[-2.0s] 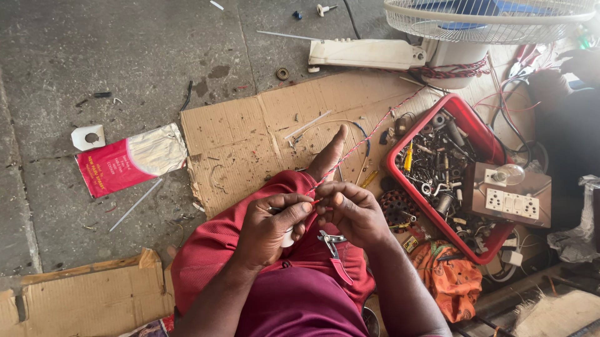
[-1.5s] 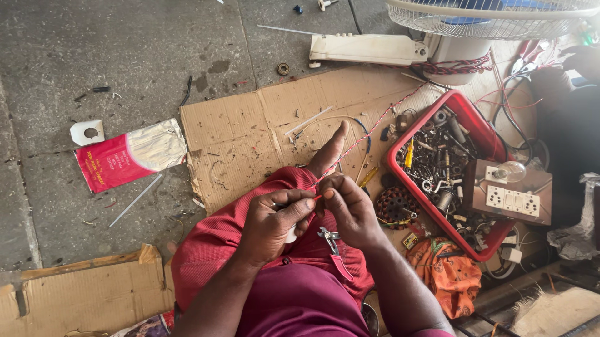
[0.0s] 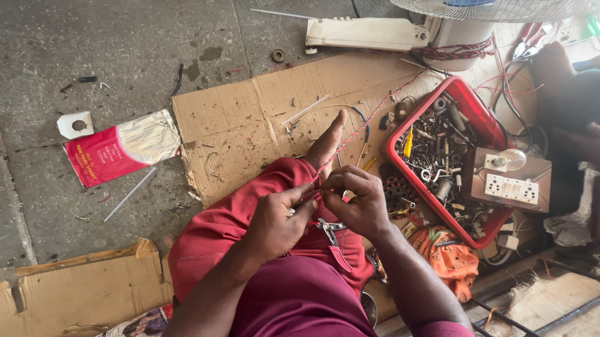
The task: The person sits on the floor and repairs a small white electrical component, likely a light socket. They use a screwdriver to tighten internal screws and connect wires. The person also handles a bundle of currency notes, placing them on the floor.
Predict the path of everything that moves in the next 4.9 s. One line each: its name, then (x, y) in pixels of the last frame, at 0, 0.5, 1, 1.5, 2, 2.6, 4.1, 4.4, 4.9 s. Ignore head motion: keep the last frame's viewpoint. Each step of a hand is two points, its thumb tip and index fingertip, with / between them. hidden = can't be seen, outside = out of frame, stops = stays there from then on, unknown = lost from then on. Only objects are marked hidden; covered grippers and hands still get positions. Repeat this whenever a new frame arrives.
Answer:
red and white twisted wire: (357, 132) (358, 137) (366, 128) (365, 130) (362, 131) (364, 134) (374, 139) (377, 137) (376, 124)
white plug cap: hidden hidden hidden hidden hidden hidden (272, 204) (290, 183) (304, 182)
red and white plug body: (291, 213) (299, 216) (288, 216) (291, 217) (292, 217) (294, 220) (266, 193) (275, 181) (285, 182)
left hand: (317, 202)/(317, 187) (319, 204)/(316, 202) (313, 205)/(311, 205) (315, 209)/(313, 210) (316, 207)/(314, 209) (317, 212)/(314, 213) (266, 173)/(269, 172) (280, 179)/(280, 170) (278, 179)/(286, 177)
right hand: (326, 193)/(325, 188) (327, 189)/(328, 186) (343, 192)/(329, 189) (338, 194)/(327, 194) (337, 195)/(325, 194) (335, 195)/(324, 200) (307, 191)/(307, 187) (313, 180)/(311, 191) (310, 194)/(307, 175)

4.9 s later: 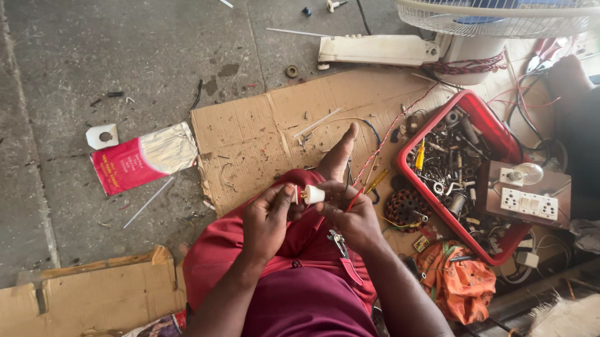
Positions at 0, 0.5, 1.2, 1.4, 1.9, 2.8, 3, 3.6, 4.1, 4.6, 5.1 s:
white plug cap: (315, 195) (327, 193) (286, 190) (283, 187) (278, 186) (286, 190) (290, 192) (289, 190) (292, 192) (308, 195) (322, 203)
red and white plug body: (296, 194) (294, 202) (275, 209) (273, 208) (269, 202) (276, 205) (280, 206) (281, 205) (278, 205) hidden hidden
left hand: (289, 191)/(297, 189) (279, 188)/(296, 190) (273, 179)/(286, 184) (271, 178)/(280, 182) (267, 179)/(274, 179) (275, 181)/(282, 185) (278, 182)/(285, 186) (275, 179)/(286, 186) (283, 184)/(290, 183) (302, 196)/(298, 185) (313, 201)/(317, 198)
right hand: (320, 206)/(318, 188) (333, 204)/(335, 188) (331, 216)/(330, 203) (323, 214)/(321, 198) (322, 209)/(318, 194) (320, 209)/(317, 196) (318, 211)/(317, 197) (314, 217)/(314, 209) (325, 205)/(324, 198) (319, 209)/(319, 195) (319, 215)/(325, 189)

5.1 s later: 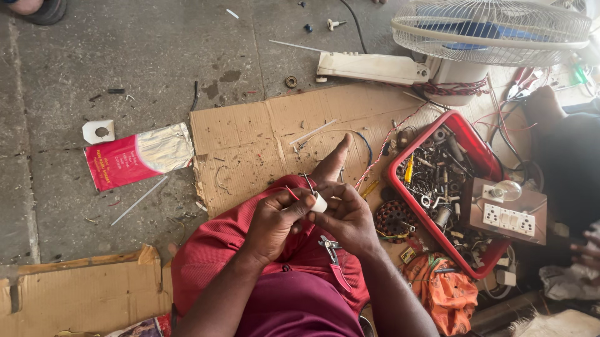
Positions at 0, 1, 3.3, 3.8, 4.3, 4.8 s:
red and white twisted wire: (381, 154) (394, 145) hidden (348, 163) (352, 164) (335, 161)
white plug cap: (319, 203) (306, 201) (372, 137) stops
folded currency notes: hidden hidden (443, 111) (308, 225) (279, 222) (250, 216)
left hand: (309, 201)/(313, 199) (288, 205)/(290, 202) unknown
right hand: (315, 216)/(321, 191) (341, 204)/(333, 191) (449, 113)/(450, 93) (310, 231)/(292, 221) (286, 205)/(283, 201) (293, 197)/(289, 186)

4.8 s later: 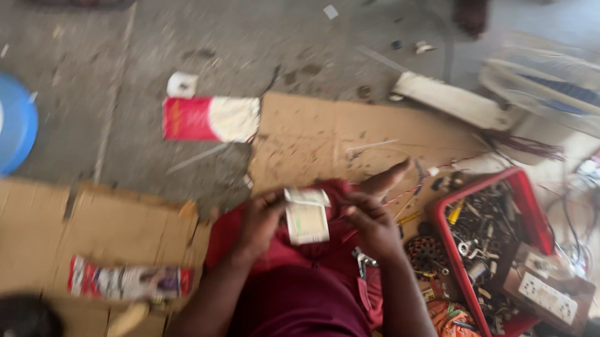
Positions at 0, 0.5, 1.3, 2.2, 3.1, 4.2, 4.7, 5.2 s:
red and white twisted wire: (405, 194) (385, 205) (378, 208) (409, 190) (417, 186) (439, 193) (428, 197) (404, 190)
red and white plug body: hidden hidden (173, 295) (306, 200) (333, 209) (348, 219) (339, 208) (311, 196)
folded currency notes: (307, 216) (160, 252) (161, 243) stops
left hand: (286, 200)/(293, 193) (159, 265)/(158, 269) (140, 288)/(170, 276) (298, 190)/(307, 189) (323, 204)/(331, 197) (343, 222)/(347, 211) (333, 206)/(339, 203) (306, 190)/(318, 187)
right hand: (350, 213)/(350, 201) (354, 218)/(353, 214) (344, 224)/(345, 219) (353, 223)/(354, 215) (344, 217)/(341, 217) (354, 224)/(381, 190) (408, 232)/(417, 207) (461, 211)/(458, 218)

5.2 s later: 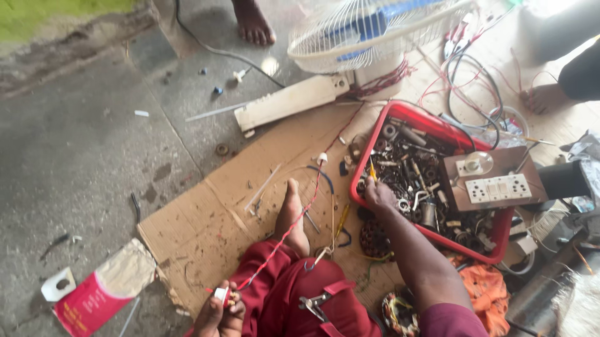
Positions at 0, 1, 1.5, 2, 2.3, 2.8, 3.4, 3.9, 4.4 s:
red and white twisted wire: (302, 213) (287, 223) (263, 249) (264, 248) (263, 247) (263, 245) (259, 245) (264, 245) (264, 246)
red and white plug body: (222, 296) (222, 282) (215, 305) (212, 308) (211, 307) (213, 309) (211, 310) (215, 306) (215, 305)
yellow screwdriver: (372, 172) (361, 204) (282, 292) (281, 292) (282, 295) (282, 295) (284, 291) (283, 295) (284, 296)
left hand: (211, 297)/(225, 278) (210, 284)/(216, 278) (199, 303)/(210, 297) (191, 308)/(212, 297) (192, 307)/(213, 295) (199, 311)/(212, 296) (197, 312)/(210, 297) (200, 307)/(213, 295) (202, 305)/(215, 294)
right hand: (369, 178)/(374, 181) (361, 224)/(362, 229) (284, 317)/(277, 300) (278, 319)/(272, 303) (273, 327)/(268, 309) (267, 328)/(266, 312) (275, 324)/(273, 308) (273, 328)/(270, 308) (271, 332)/(268, 314)

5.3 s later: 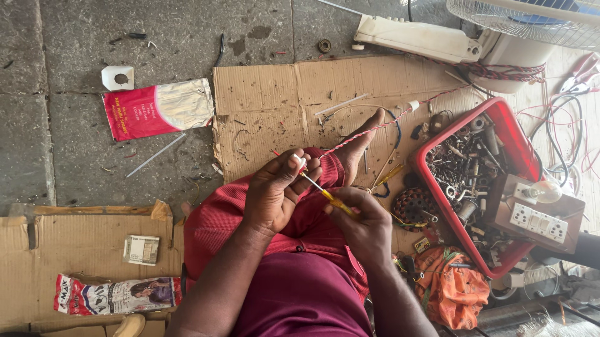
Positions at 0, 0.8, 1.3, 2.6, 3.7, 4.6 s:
red and white twisted wire: (373, 129) (372, 130) (369, 131) (384, 132) (410, 135) (395, 136)
red and white plug body: (299, 164) (298, 165) (310, 173) (300, 175) (301, 176) (295, 164)
yellow screwdriver: (331, 198) (336, 200) (340, 196) (335, 196) (367, 173) (356, 190)
left hand: (290, 161)/(299, 153) (289, 162)/(299, 154) (305, 171)/(316, 162) (291, 170)/(307, 164) (288, 170)/(306, 162) (276, 153)/(294, 159)
right hand: (337, 204)/(339, 191) (331, 209)/(331, 197) (325, 185)/(319, 185) (321, 180)/(316, 186) (343, 168)/(337, 160) (319, 196)/(324, 191)

